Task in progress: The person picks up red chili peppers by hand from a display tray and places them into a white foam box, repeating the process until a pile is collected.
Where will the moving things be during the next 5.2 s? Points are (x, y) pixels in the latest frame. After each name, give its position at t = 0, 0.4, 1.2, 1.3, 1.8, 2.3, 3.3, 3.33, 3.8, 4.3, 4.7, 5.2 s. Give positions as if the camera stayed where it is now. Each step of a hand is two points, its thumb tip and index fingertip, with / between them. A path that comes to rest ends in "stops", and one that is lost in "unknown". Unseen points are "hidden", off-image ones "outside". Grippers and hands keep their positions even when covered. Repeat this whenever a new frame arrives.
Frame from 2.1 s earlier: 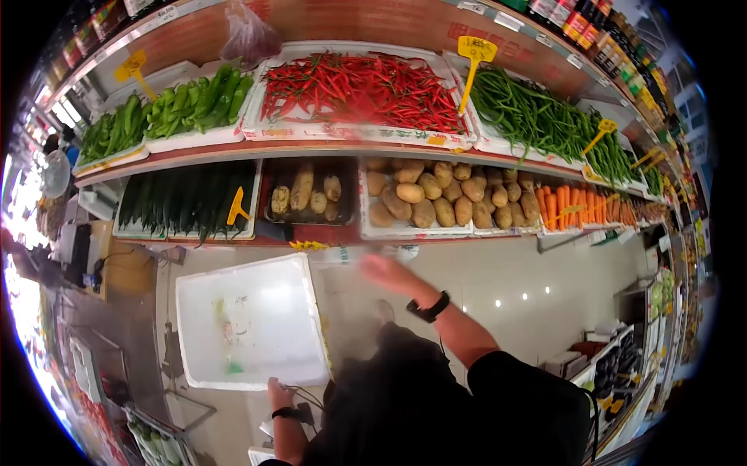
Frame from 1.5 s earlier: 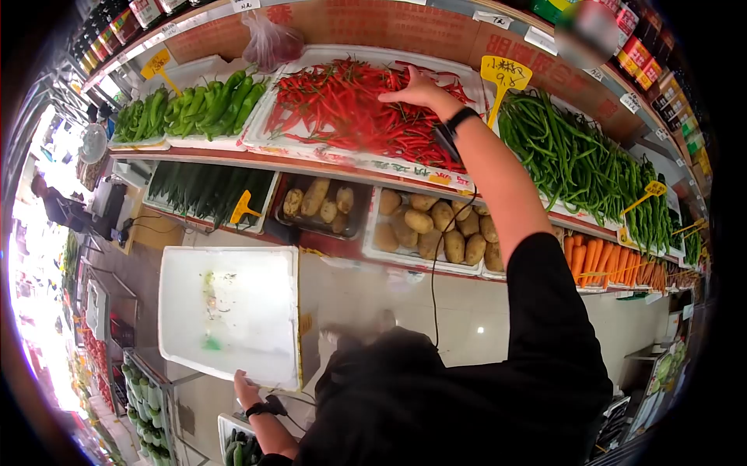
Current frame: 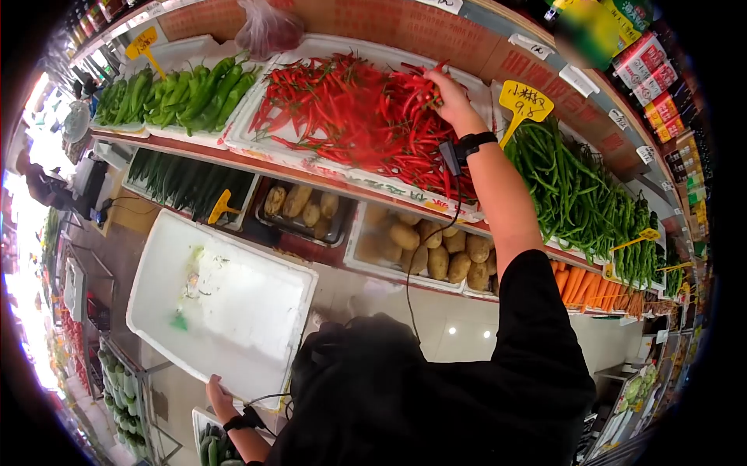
white foam box: (219, 301) (221, 305) (214, 302) (214, 301) (211, 306) (214, 328) (216, 341) (216, 341) (216, 335) (215, 314) (213, 312) (213, 305)
handful of red chili peppers: (425, 90) (431, 90) (423, 96) (419, 95) (237, 239) (253, 325) (253, 342) (254, 343) (289, 318) (279, 320) (281, 310) (282, 300)
left hand: (217, 378)/(216, 385) (217, 380)/(216, 387) (215, 382)/(213, 384) (215, 383)/(213, 381) (215, 384)/(212, 377) (217, 391)/(212, 385) (222, 404)/(216, 396) (222, 404)/(216, 397) (221, 401)/(215, 393) (215, 388)/(212, 380) (208, 384)/(208, 386) (212, 380)/(211, 383)
right hand: (427, 73)/(423, 73) (447, 72)/(439, 72) (434, 78)/(423, 79) (429, 78)/(418, 80) (232, 213)/(232, 215) (246, 323)/(250, 324) (250, 352)/(248, 350) (252, 352)/(250, 350) (281, 339)/(282, 339) (249, 297)/(244, 286) (389, 183)/(419, 138) (416, 119)/(450, 96)

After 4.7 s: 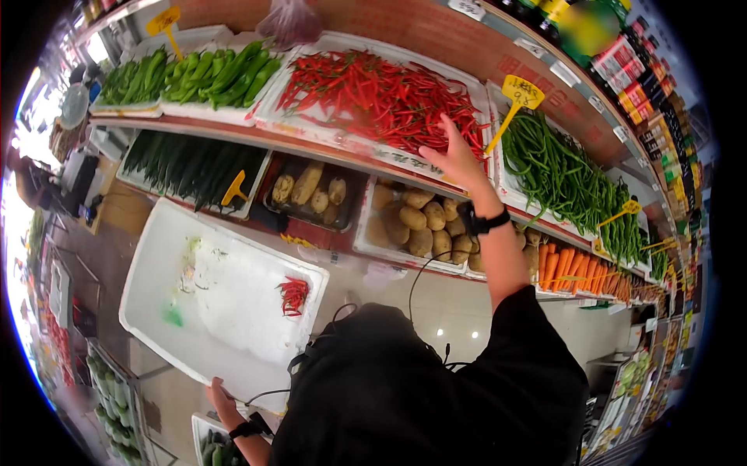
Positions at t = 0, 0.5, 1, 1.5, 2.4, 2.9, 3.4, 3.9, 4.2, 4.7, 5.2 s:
white foam box: (222, 301) (221, 292) (224, 289) (227, 288) (226, 291) (226, 292) (225, 290) (225, 291) (221, 297) (220, 312) (225, 316)
handful of red chili peppers: (293, 296) (294, 285) (297, 281) (299, 283) (297, 288) (296, 289) (296, 287) (292, 289) (286, 293) (275, 318) (271, 307)
handful of red chili peppers: hidden (439, 100) (435, 105) (435, 107) (429, 109) (449, 85) (454, 82) (414, 89) (279, 210) (258, 310) (287, 314)
left hand: (217, 380)/(217, 382) (222, 375)/(220, 377) (226, 373)/(225, 376) (228, 373)/(226, 374) (229, 378)/(228, 381) (226, 379)/(225, 380) (223, 374)/(221, 374) (226, 376)/(223, 374) (228, 378)/(222, 370) (234, 386)/(228, 380) (239, 391)/(231, 383)
right hand: (422, 149)/(443, 116) (431, 106)/(456, 90) (422, 124)/(435, 90) (426, 132)/(427, 93) (427, 127)/(424, 96) (442, 91)/(445, 83) (456, 67)/(454, 68) (421, 69)/(400, 69) (276, 203)/(265, 197) (261, 318)/(260, 318) (284, 315)/(275, 307)

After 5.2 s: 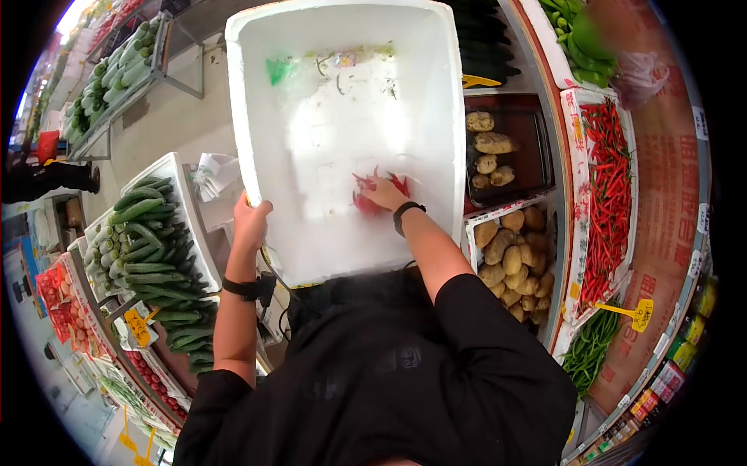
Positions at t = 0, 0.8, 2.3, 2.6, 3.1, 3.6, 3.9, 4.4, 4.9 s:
white foam box: (348, 140) (363, 127) (340, 134) (354, 131) (354, 131) (349, 128) (354, 126) (351, 126) (358, 127)
handful of red chili peppers: (396, 189) (409, 198) (400, 193) (410, 194) (406, 195) (402, 192) hidden hidden hidden
handful of red chili peppers: (368, 193) (384, 196) (375, 194) (385, 194) (380, 195) (375, 193) hidden hidden hidden
handful of red chili peppers: hidden hidden (624, 207) (623, 209) (620, 205) (621, 206) (625, 208) (633, 223) (624, 208)
left hand: (267, 205)/(266, 189) (270, 195)/(272, 176) (263, 224)/(259, 205) (270, 219)/(266, 200) (264, 212)/(264, 196) (260, 210)/(260, 195) (262, 206)/(262, 190) (257, 197)/(257, 189) (264, 197)/(263, 186)
right hand: (366, 191)/(366, 176) (513, 240)/(510, 226) (625, 206)/(629, 200) (613, 213)/(628, 198) (612, 208)/(622, 198) (615, 205)/(625, 199) (620, 209)/(629, 202) (630, 223)/(635, 217) (617, 213)/(628, 199)

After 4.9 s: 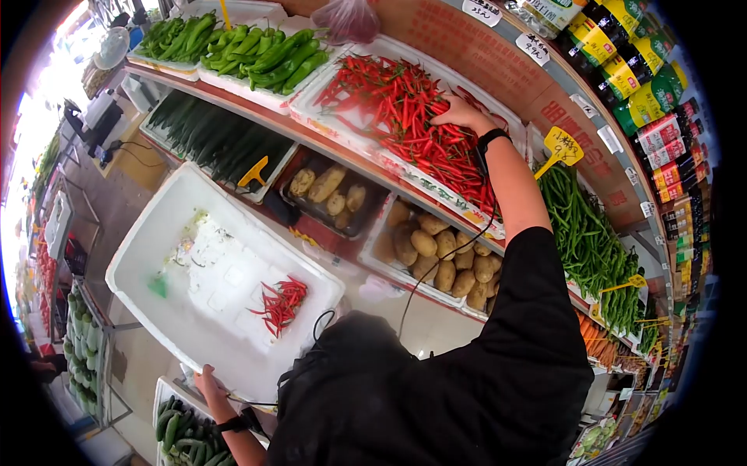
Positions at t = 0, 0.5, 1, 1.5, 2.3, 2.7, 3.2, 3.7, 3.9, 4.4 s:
white foam box: (221, 280) (218, 282) (217, 282) (216, 279) (215, 278) (217, 276) (214, 274) (208, 283) (205, 289) (206, 297)
handful of red chili peppers: (441, 107) (451, 99) (482, 98) (491, 95) (471, 105) (477, 97) (402, 100) (244, 257) (246, 293) (258, 322)
left hand: (208, 368)/(204, 362) (208, 370)/(203, 361) (206, 369)/(202, 363) (202, 364)/(199, 359) (199, 361)/(196, 355) (199, 360)/(195, 354) (201, 359)/(196, 351) (202, 359)/(196, 348) (203, 362)/(196, 353) (205, 370)/(195, 359)
right hand: (435, 121)/(440, 96) (444, 106)/(451, 98) (481, 88)/(483, 87) (494, 83)/(495, 83) (469, 96)/(471, 94) (474, 84)/(477, 83) (411, 79)/(409, 70) (249, 268)/(240, 251) (249, 301)/(243, 289) (266, 336)/(252, 329)

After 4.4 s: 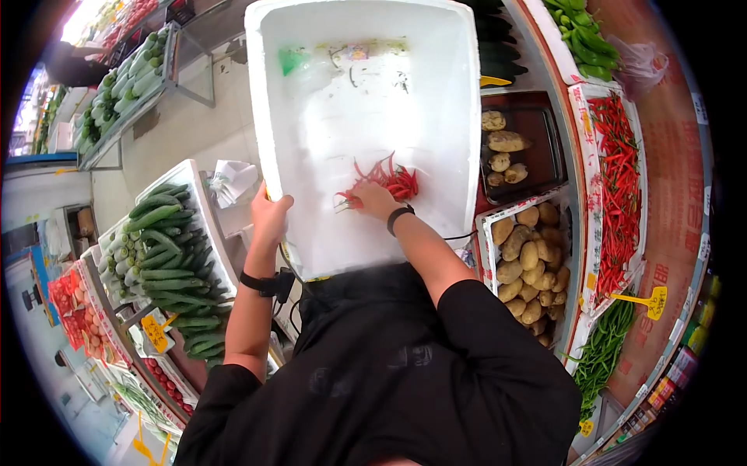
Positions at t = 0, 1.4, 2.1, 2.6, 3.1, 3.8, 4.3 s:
white foam box: (365, 134) (390, 132) (392, 134) (398, 135) (391, 133) (391, 132) (385, 132)
handful of red chili peppers: (364, 192) (385, 208) (394, 210) (399, 211) (391, 209) (391, 211) (381, 210)
handful of red chili peppers: hidden hidden (621, 231) (621, 228) (621, 231) (633, 231) (649, 252)
left hand: (288, 199)/(285, 179) (295, 186)/(294, 178) (303, 196)/(301, 185) (311, 198)/(309, 186) (299, 194)/(298, 182) (301, 194)/(300, 181) (292, 191)/(291, 179)
right hand: (360, 210)/(351, 193) (583, 252)/(573, 237) (610, 245)/(631, 215) (613, 242)/(630, 215) (610, 244)/(627, 217) (627, 238)/(636, 224) (660, 246)/(658, 243)

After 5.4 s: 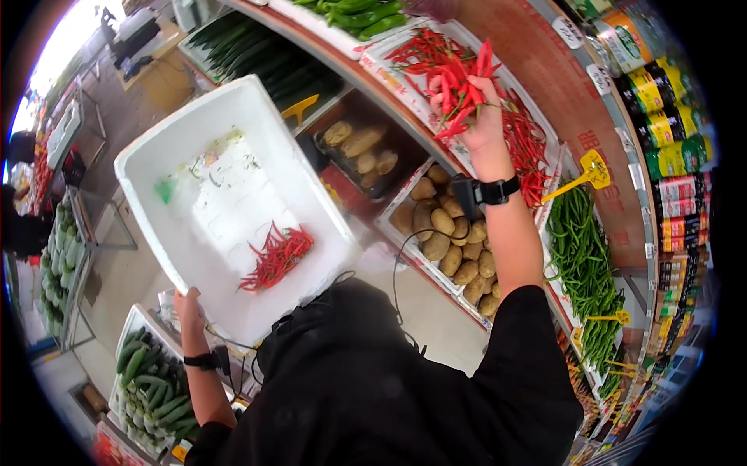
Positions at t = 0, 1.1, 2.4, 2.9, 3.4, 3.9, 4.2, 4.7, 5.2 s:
white foam box: (233, 207) (235, 228) (245, 209) (246, 214) (248, 212) stops
handful of red chili peppers: (460, 89) (253, 290) (269, 280) (278, 279) (283, 277) (280, 277) stops
handful of red chili peppers: hidden hidden (536, 190) (531, 185) (531, 182) (527, 179) (526, 179) stops
left hand: (195, 292)/(191, 281) (213, 303)/(205, 292) (201, 294)/(204, 288) (213, 311)/(211, 300) (221, 309)/(217, 295) (219, 310)/(214, 297) (220, 310)/(217, 299) (217, 314)/(213, 302) (213, 313)/(207, 299)
right hand: (473, 77)/(446, 70) (261, 296)/(248, 279) (534, 180)/(553, 169) (518, 206)/(533, 168) (521, 198)/(529, 158) (516, 196)/(529, 157) (515, 194)/(527, 154) (514, 187)/(523, 152) (514, 190)/(524, 161)

